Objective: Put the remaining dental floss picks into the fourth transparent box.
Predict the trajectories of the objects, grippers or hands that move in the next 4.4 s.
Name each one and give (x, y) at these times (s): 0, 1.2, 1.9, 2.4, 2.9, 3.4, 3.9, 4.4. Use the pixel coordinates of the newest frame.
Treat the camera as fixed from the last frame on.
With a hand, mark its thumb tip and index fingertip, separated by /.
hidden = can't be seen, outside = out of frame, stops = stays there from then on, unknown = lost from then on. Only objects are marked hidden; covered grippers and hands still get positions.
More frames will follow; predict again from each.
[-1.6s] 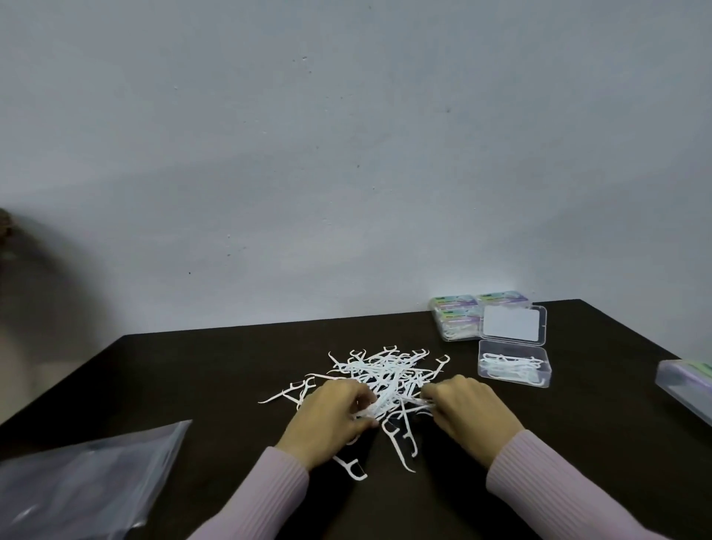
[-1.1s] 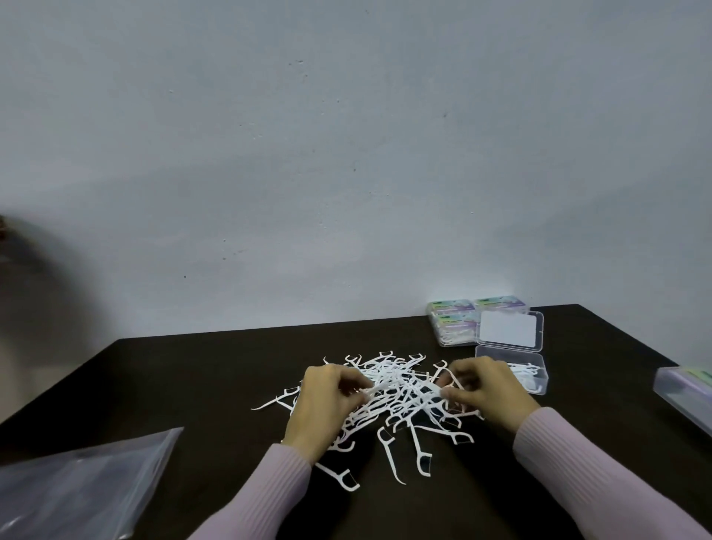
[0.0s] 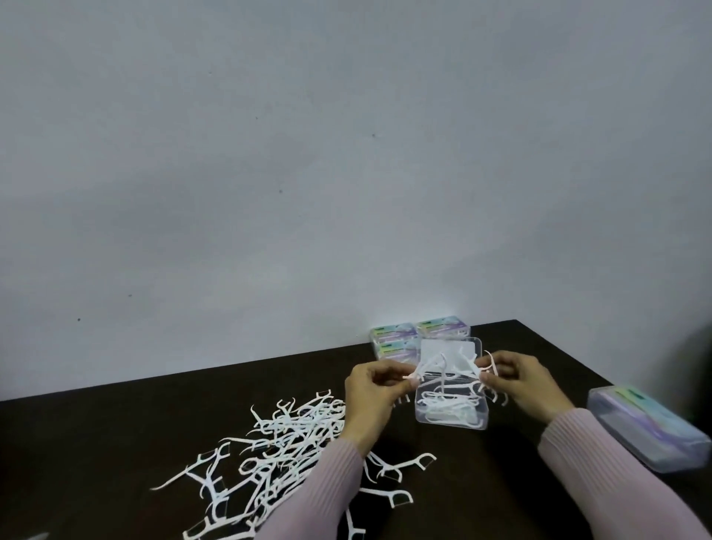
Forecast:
bunch of white floss picks: (448, 376) (457, 387) (467, 396) (462, 399) (460, 398) (452, 401) stops
left hand: (420, 383)/(419, 369) (439, 388)/(437, 367) (443, 386)/(460, 364) (441, 381)/(446, 375) (440, 386)/(448, 383) (417, 363)/(431, 362) (441, 388)/(446, 382) (428, 372)/(439, 373)
right hand: (479, 377)/(473, 365) (478, 375)/(470, 364) (475, 373)/(466, 364) (472, 385)/(482, 375) (484, 378)/(484, 377) (461, 381)/(463, 375) (475, 377)/(473, 370) (468, 376)/(470, 370)

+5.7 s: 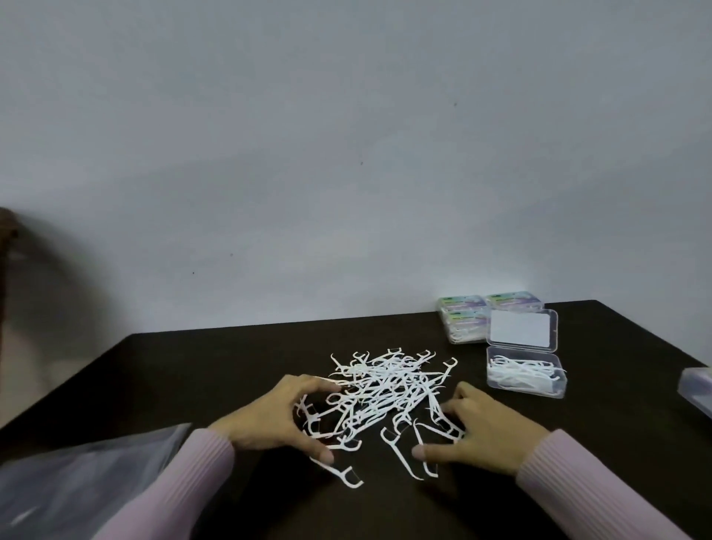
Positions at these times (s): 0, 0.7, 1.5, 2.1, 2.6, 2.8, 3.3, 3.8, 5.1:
pile of white floss picks: (380, 392) (378, 388) (379, 388) (385, 378) stops
bunch of white floss picks: hidden hidden (386, 379) (470, 337) (514, 344) (515, 344) (534, 360) (525, 366) (525, 368)
white floss pick: hidden hidden hidden hidden (576, 375) (582, 372) (582, 372) (601, 376) (543, 345)
left hand: (337, 457)/(348, 387) (356, 421)/(350, 392) (357, 377)/(356, 373) (425, 339)/(424, 335) (495, 343)/(493, 341) (498, 341)/(496, 340) (522, 360)/(516, 336) (486, 347)/(492, 335) (515, 354)/(512, 342)
right hand: (409, 452)/(430, 404) (414, 403)/(397, 375) (417, 377)/(416, 372) (528, 347)/(518, 336) (535, 355)/(523, 339) (527, 349)/(523, 330) (588, 395)/(567, 368) (598, 386)/(599, 386) (546, 360)/(533, 350)

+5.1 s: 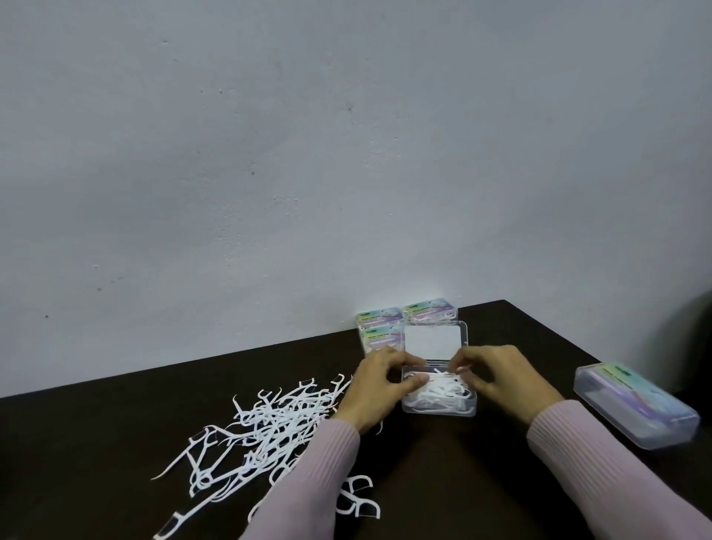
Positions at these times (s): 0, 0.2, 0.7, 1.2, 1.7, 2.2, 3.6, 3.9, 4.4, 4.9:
pile of white floss picks: (273, 432) (273, 432) (273, 432) (273, 432) (273, 432) (273, 432) (262, 449) (259, 452) (271, 446) (271, 446)
bunch of white floss picks: (438, 387) (441, 386) (438, 388) (427, 387) (429, 383) (418, 398) (434, 403) (434, 403) hidden hidden
bunch of white floss picks: hidden hidden hidden hidden hidden hidden hidden hidden (292, 420) (375, 357)
left hand: (428, 374)/(426, 359) (427, 381)/(427, 360) (424, 376)/(430, 368) (412, 376)/(420, 362) (397, 386)/(407, 373) (329, 394)/(339, 384) (262, 463)/(269, 437) (255, 452)/(266, 435) (256, 438)/(261, 427) (318, 379)/(321, 370)
right hand: (457, 376)/(444, 367) (464, 374)/(454, 363) (445, 367)/(436, 357) (428, 384)/(431, 377) (430, 385)/(439, 382) (414, 398)/(426, 394) (305, 444)/(297, 422) (300, 441)/(289, 418) (319, 417)/(321, 402) (413, 359)/(411, 345)

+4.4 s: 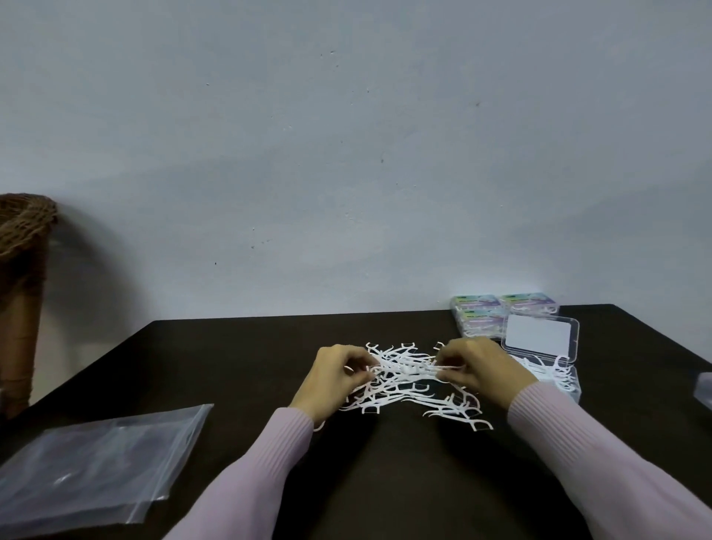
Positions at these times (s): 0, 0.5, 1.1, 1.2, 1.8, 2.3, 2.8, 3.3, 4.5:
bunch of white floss picks: (406, 365) (486, 325) (534, 362) (535, 364) (538, 372) (538, 372) (538, 372) (538, 372) (547, 366)
white floss pick: hidden hidden hidden (594, 386) (611, 392) (594, 392) (568, 349) (546, 353) hidden
left hand: (376, 373)/(381, 365) (433, 335)/(437, 327) (509, 356)/(524, 345) (511, 358)/(526, 347) (496, 361)/(514, 345) (503, 361)/(512, 354) (515, 361)/(514, 347) (533, 370)/(527, 346) (537, 347)/(531, 334)
right hand: (430, 367)/(429, 357) (521, 333)/(519, 322) (548, 362)/(542, 349) (547, 363)/(543, 352) (612, 404)/(604, 388) (605, 390)/(602, 378) (564, 344)/(564, 337) (551, 353)/(555, 344) (547, 349)/(546, 339)

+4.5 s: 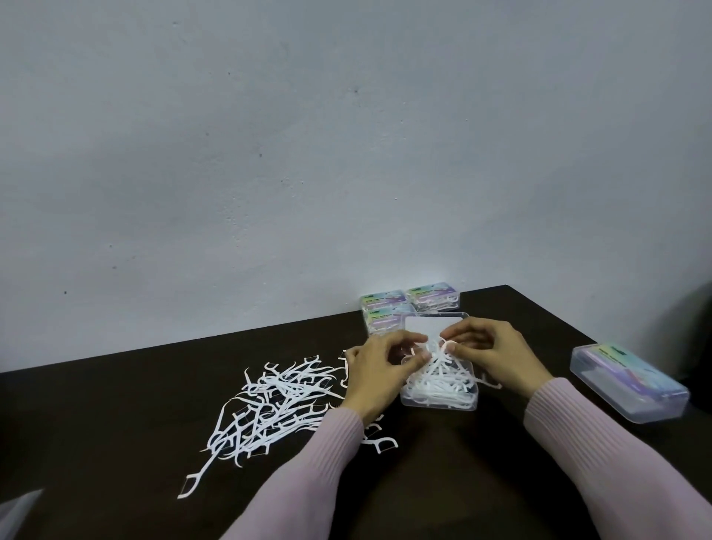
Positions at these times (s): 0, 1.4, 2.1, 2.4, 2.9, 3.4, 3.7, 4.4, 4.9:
bunch of white floss picks: (442, 365) (440, 374) (450, 369) (452, 367) (443, 370) (449, 379) (452, 384) (440, 382) (444, 382)
white floss pick: (487, 383) (509, 393) (509, 393) (509, 393) (509, 393) (506, 392) (496, 382) hidden hidden
left hand: (431, 347)/(426, 333) (428, 354)/(428, 349) (422, 359)/(428, 358) (428, 353)/(424, 347) (398, 336)/(414, 334) (435, 361)/(435, 347) (435, 362)/(447, 357) (405, 369)/(415, 360) (417, 374)/(430, 370)
right hand: (442, 348)/(439, 337) (466, 334)/(472, 334) (472, 337)/(476, 329) (477, 323)/(477, 318) (461, 338)/(466, 334) (495, 377)/(500, 373) (501, 377)/(510, 375) (471, 366)/(478, 358) (464, 345)/(466, 338)

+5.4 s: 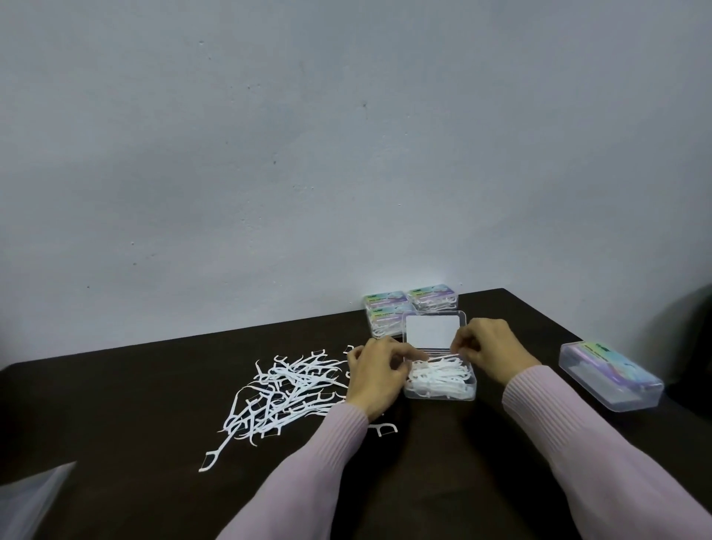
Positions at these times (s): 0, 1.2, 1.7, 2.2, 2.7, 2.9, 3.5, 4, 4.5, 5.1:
bunch of white floss picks: hidden hidden hidden hidden hidden hidden (283, 351) (355, 333) (412, 339) (429, 359)
bunch of white floss picks: hidden hidden hidden hidden hidden hidden (364, 336) (432, 327) (447, 337) (455, 323)
left hand: (412, 354)/(430, 352) (285, 371)/(282, 352) (292, 434)/(266, 386) (265, 425)/(262, 403) (259, 397)/(265, 393) (265, 389)/(265, 385) (268, 357)/(271, 350) (339, 337)/(339, 331) (402, 342)/(400, 335) (424, 356)/(429, 349)
right hand: (458, 345)/(449, 345) (296, 406)/(308, 367) (319, 408)/(296, 379) (294, 386)/(292, 380) (324, 388)/(326, 385) (331, 377)/(334, 370) (364, 335)/(363, 336) (427, 324)/(429, 319) (451, 341)/(454, 341) (480, 329)/(480, 329)

